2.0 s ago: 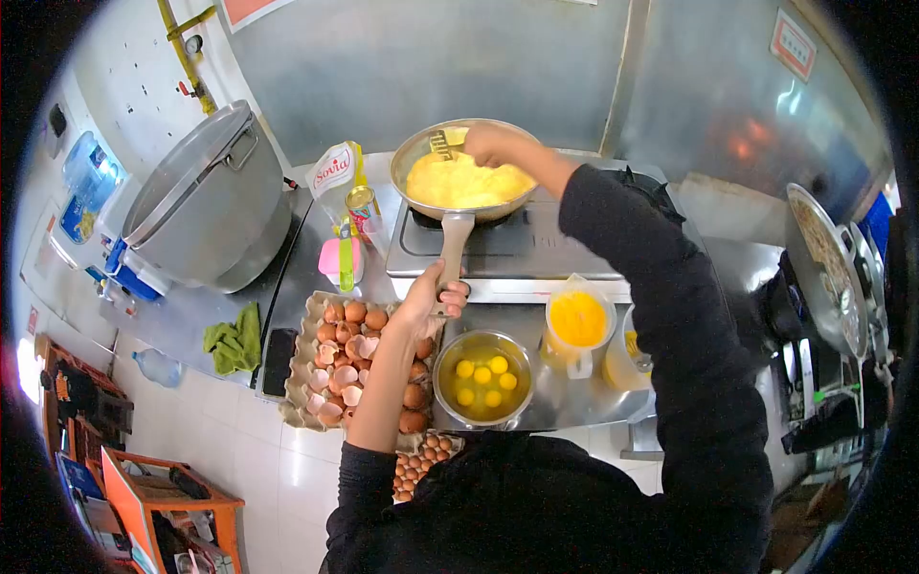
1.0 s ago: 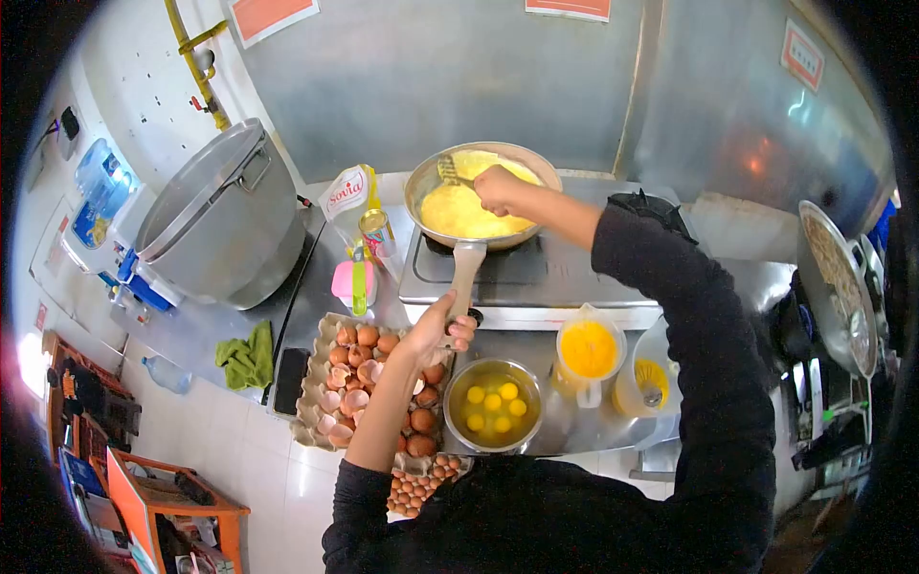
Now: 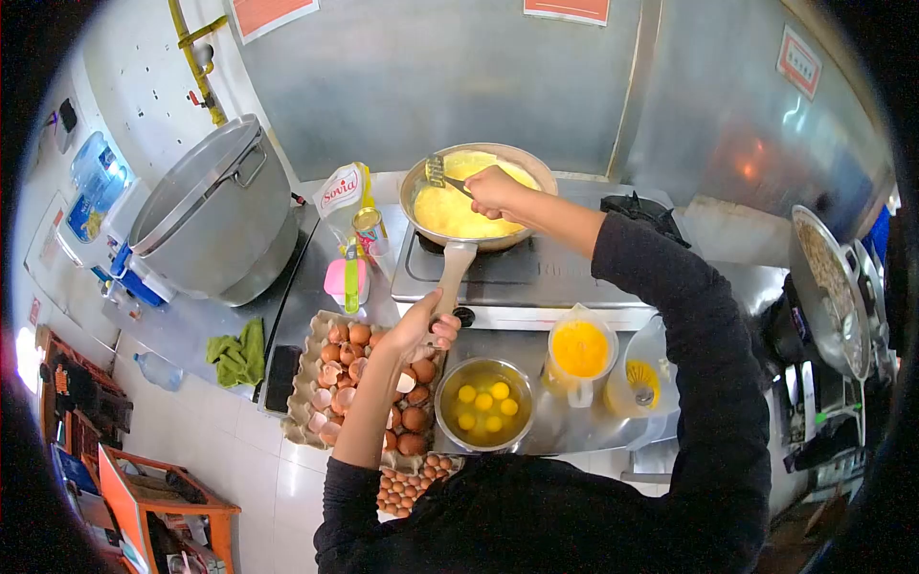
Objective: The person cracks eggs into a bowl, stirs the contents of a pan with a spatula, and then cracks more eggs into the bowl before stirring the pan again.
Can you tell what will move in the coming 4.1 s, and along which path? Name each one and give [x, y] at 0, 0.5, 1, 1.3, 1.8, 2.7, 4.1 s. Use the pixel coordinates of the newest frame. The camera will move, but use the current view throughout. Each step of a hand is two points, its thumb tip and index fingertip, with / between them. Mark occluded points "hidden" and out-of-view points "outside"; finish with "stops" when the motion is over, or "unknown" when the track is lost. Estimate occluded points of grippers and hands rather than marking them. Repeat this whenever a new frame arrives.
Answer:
metal slotted spatula: [448, 179] [472, 211] [454, 178] [486, 175] [509, 166] [462, 160] [466, 179]
left hand: [441, 292]/[449, 308] [438, 294]/[447, 309] [439, 295]/[449, 308] [444, 293]/[455, 307] [460, 294]/[477, 303] [448, 288]/[462, 298] [443, 282]/[456, 295]
right hand: [468, 185]/[462, 190] [542, 190]/[525, 196] [474, 177]/[480, 187] [507, 131]/[511, 130] [506, 218]/[501, 212] [534, 164]/[520, 157] [495, 165]/[495, 165]

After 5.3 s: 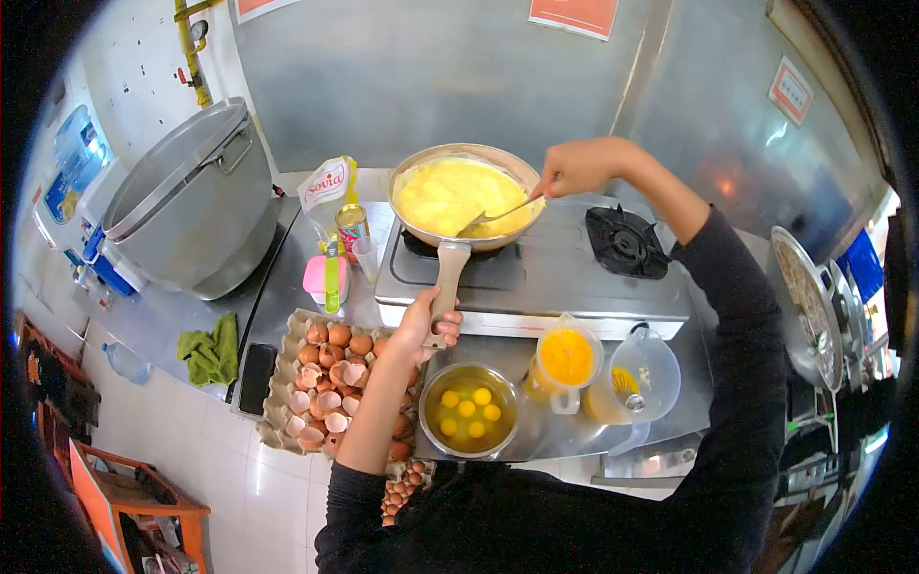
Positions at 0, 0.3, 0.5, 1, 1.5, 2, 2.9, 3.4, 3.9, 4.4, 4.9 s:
metal slotted spatula: [495, 217] [448, 193] [452, 181] [538, 207] [447, 192] [496, 179] [462, 182] [540, 220] [484, 181] [534, 181] [504, 170]
right hand: [551, 198]/[537, 195] [480, 174]/[484, 172] [476, 169]/[481, 165] [586, 162]/[584, 163] [479, 186]/[490, 185] [550, 151]/[555, 150] [487, 183]/[493, 180] [588, 186]/[580, 186] [518, 173]/[523, 177] [540, 141]/[543, 123] [519, 208]/[519, 205]

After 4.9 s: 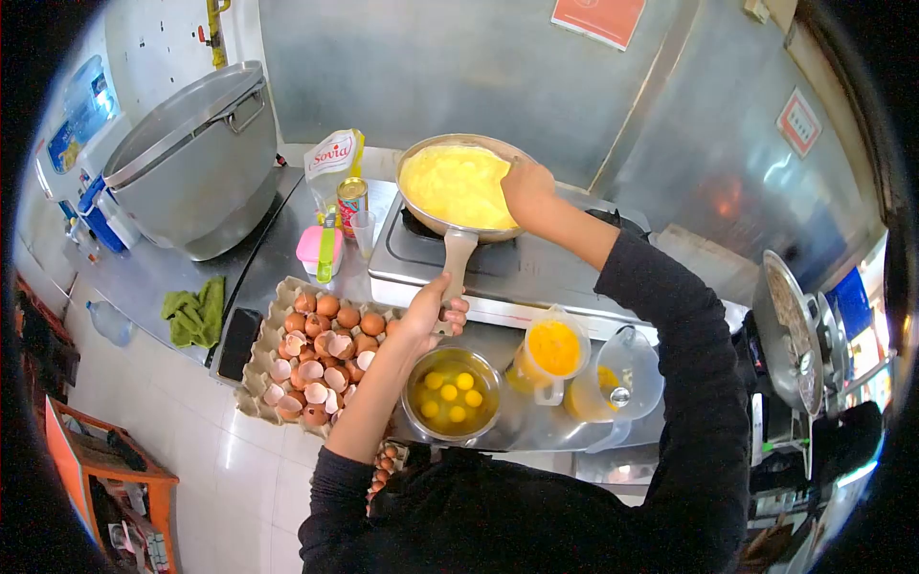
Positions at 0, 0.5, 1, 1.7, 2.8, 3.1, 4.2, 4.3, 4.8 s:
metal slotted spatula: [515, 155] [492, 146] [539, 180] [498, 163] [487, 194] [461, 179] [455, 185] [448, 174] [457, 149]
right hand: [524, 194]/[523, 192] [536, 133]/[539, 135] [503, 146]/[500, 129] [527, 205]/[525, 196] [559, 169]/[552, 183] [497, 173]/[495, 190] [511, 186]/[501, 195] [492, 179]/[481, 185] [458, 178]/[470, 177]

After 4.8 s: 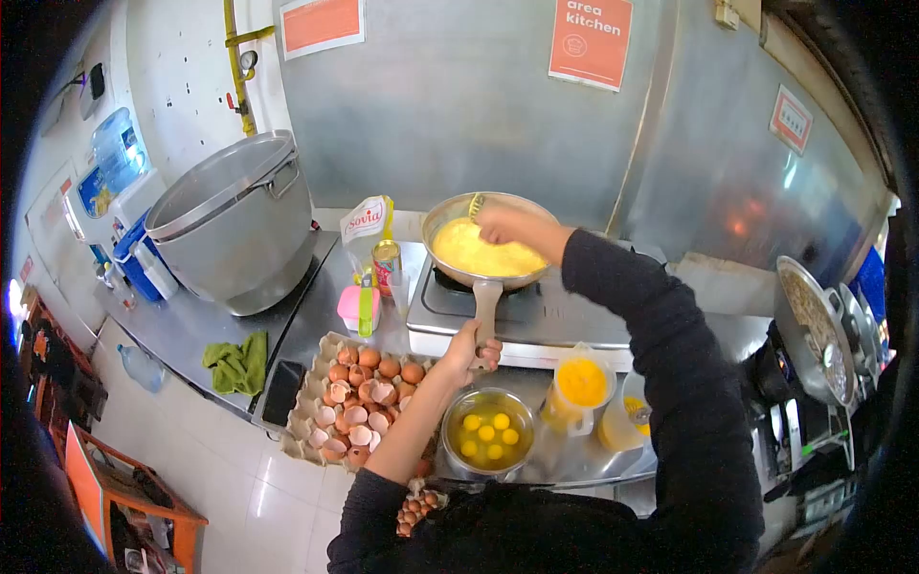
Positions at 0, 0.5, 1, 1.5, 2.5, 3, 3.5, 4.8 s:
metal slotted spatula: [478, 210] [567, 235] [485, 243] [510, 219] [503, 213] [533, 234] [501, 212] [552, 225]
right hand: [481, 235]/[492, 234] [600, 213]/[600, 207] [525, 230]/[531, 230] [557, 192]/[562, 192] [539, 184]/[546, 184] [577, 216]/[579, 222] [536, 195]/[529, 192] [551, 200]/[548, 198]

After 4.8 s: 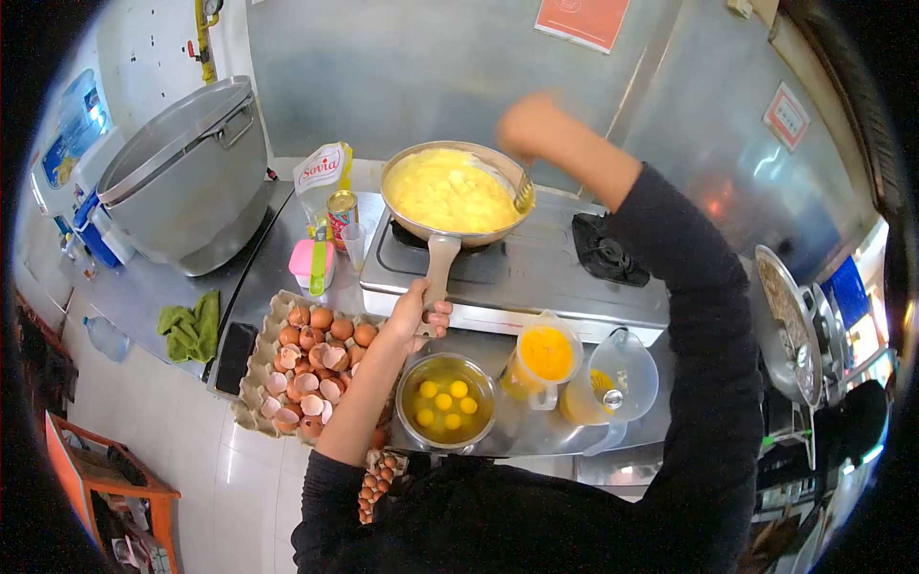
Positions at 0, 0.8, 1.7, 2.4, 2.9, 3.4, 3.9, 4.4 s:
metal slotted spatula: [526, 182] [476, 156] [487, 192] [477, 171] [530, 158] [524, 176] [473, 154] [473, 154]
frying pan with beige handle: [457, 194] [462, 189] [455, 191] [462, 190] [463, 178] [457, 175] [448, 175] [445, 174]
right hand: [527, 154]/[524, 151] [532, 162]/[519, 158] [551, 160]/[538, 163] [517, 153]/[521, 156] [590, 166]/[593, 178] [580, 184]/[583, 190] [499, 183]/[498, 183] [496, 195]/[494, 193]

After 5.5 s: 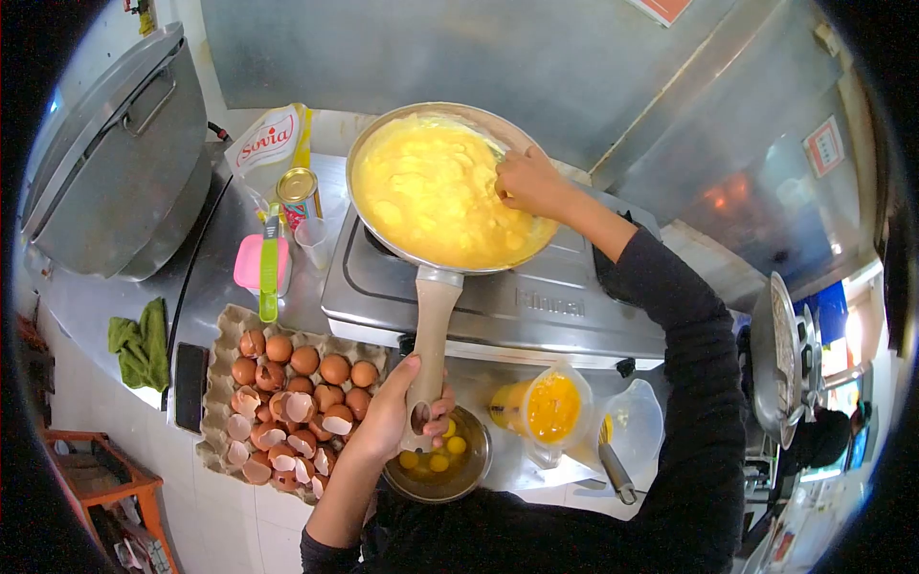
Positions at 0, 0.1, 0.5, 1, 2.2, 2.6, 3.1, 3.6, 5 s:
metal slotted spatula: [491, 143] [491, 143] [491, 143] [491, 143] [491, 143] [530, 173] [564, 202] [536, 169] [531, 229]
frying pan with beige handle: [452, 188] [452, 188] [435, 202] [391, 252] [318, 276] [365, 207] [482, 228] [502, 233] [474, 228]
left hand: [414, 356]/[443, 379] [415, 355]/[444, 378] [413, 357]/[444, 378] [408, 368]/[433, 393] [370, 396]/[410, 398] [425, 382]/[453, 381] [413, 385]/[445, 374] [427, 378]/[450, 372] [427, 362]/[451, 371]
right hand: [509, 196]/[510, 194] [511, 188]/[514, 186] [373, 178]/[377, 166] [252, 412]/[242, 406] [147, 384]/[148, 379] [154, 354]/[133, 342] [619, 266]/[631, 223] [618, 214]/[602, 202] [700, 229]/[672, 228]

